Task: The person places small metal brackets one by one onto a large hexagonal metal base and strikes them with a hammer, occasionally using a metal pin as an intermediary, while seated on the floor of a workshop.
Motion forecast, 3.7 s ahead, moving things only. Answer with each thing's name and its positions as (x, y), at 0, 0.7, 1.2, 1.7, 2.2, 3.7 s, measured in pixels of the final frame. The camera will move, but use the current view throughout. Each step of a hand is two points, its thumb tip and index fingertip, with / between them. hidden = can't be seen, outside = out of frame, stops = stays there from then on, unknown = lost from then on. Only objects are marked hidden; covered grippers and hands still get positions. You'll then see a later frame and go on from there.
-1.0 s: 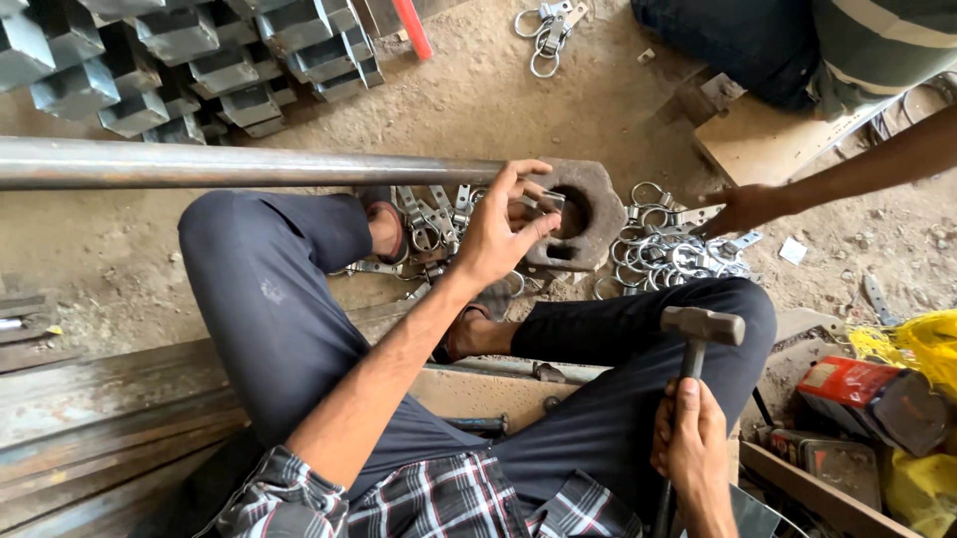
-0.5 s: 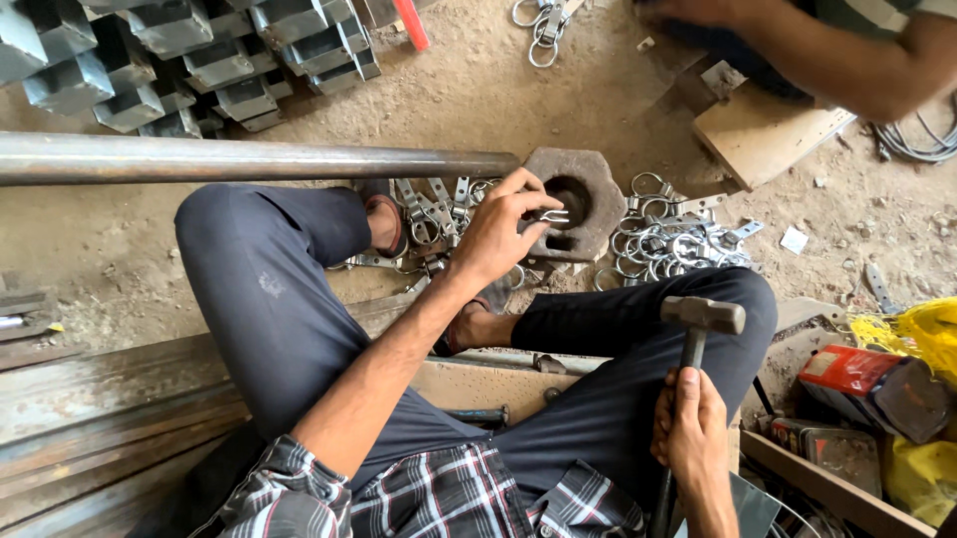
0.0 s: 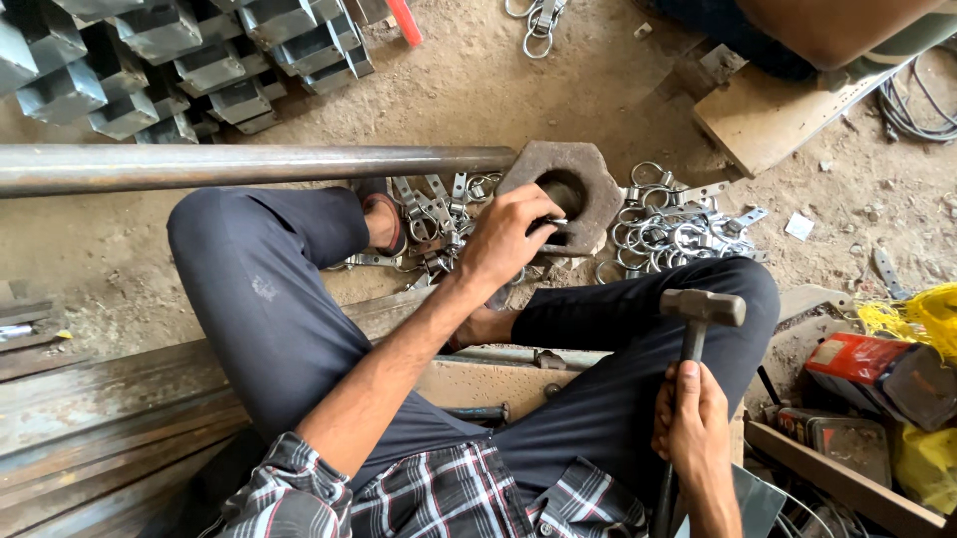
left hand: (556, 228)/(558, 213) (559, 244)/(559, 228) (557, 247)/(555, 229) (543, 244)/(549, 228) (547, 240)/(554, 222) (571, 238)/(573, 217)

